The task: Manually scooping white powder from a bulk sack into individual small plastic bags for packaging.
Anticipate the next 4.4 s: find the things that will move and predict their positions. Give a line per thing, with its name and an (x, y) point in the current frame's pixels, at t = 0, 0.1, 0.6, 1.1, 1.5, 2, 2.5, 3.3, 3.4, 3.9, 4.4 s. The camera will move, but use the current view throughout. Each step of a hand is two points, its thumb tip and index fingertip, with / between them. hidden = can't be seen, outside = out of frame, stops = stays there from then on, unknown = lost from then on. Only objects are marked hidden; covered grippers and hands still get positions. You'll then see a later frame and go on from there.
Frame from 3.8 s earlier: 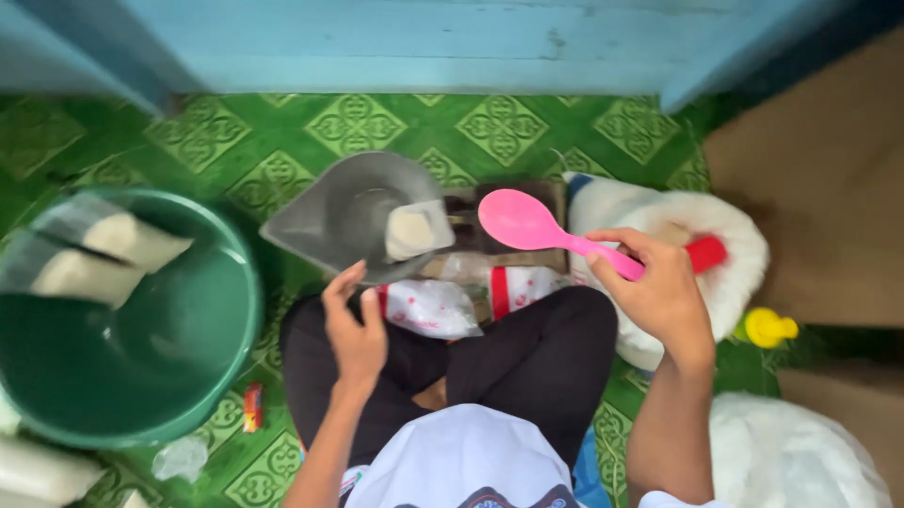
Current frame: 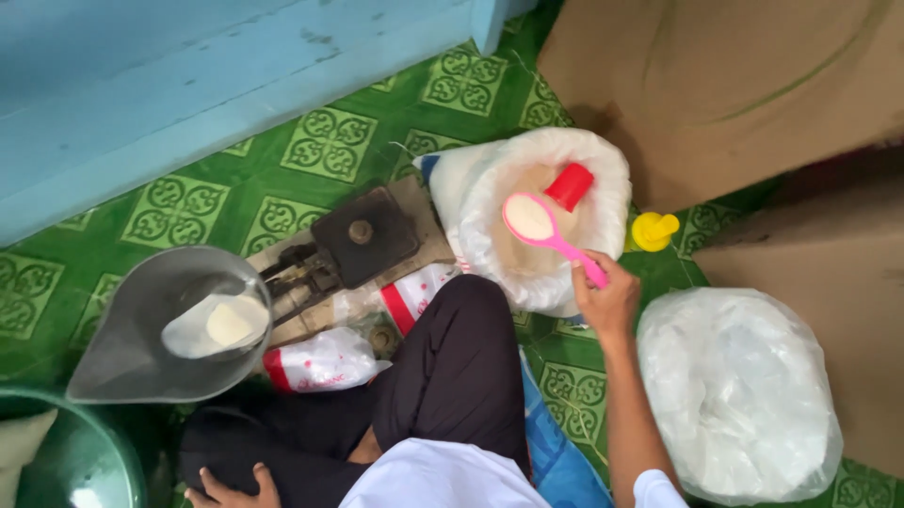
pink plastic scoop: (545, 234) (537, 228) (384, 261) (277, 300) (253, 310) (226, 322) (228, 322) (193, 341) stops
left hand: (258, 466)/(200, 472) (256, 465)/(196, 476) (190, 471)/(120, 478) (223, 383)/(128, 377) (240, 341)/(135, 351) (223, 348)/(134, 358) (210, 369)/(181, 369) (220, 375)/(187, 375) (226, 375)/(189, 379) (230, 370)/(117, 358) (236, 372)/(129, 352)
right hand: (577, 265)/(579, 254) (574, 260)/(576, 246) (443, 269)/(433, 248) (326, 296)/(314, 277) (294, 305)/(285, 286) (266, 316)/(257, 297) (265, 318)/(261, 295) (216, 340)/(228, 312) (211, 341)/(222, 313) (211, 338)/(228, 312) (212, 340)/(230, 313)

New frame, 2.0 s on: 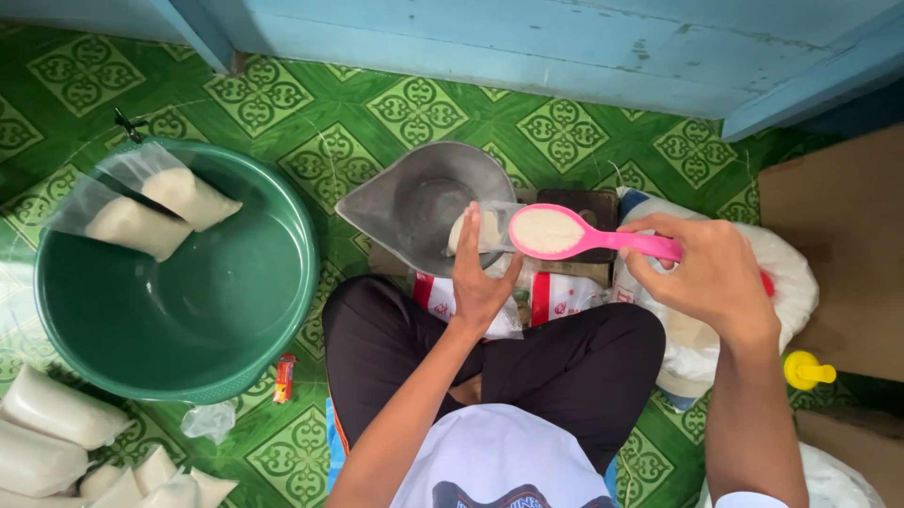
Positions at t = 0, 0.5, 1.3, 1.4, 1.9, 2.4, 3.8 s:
pink plastic scoop: (582, 236) (579, 236) (551, 235) (547, 233) (533, 230) stops
left hand: (520, 250)/(476, 216) (516, 260)/(495, 247) (513, 268)/(499, 253) (516, 272)/(498, 257) (520, 269)/(461, 209) (520, 274)/(464, 209) (516, 282)/(464, 213)
right hand: (637, 252)/(625, 233) (631, 252)/(622, 232) (595, 247)/(587, 229) (585, 245)/(584, 228) (565, 241)/(571, 227) (563, 242)/(569, 229) (561, 240)/(564, 231)

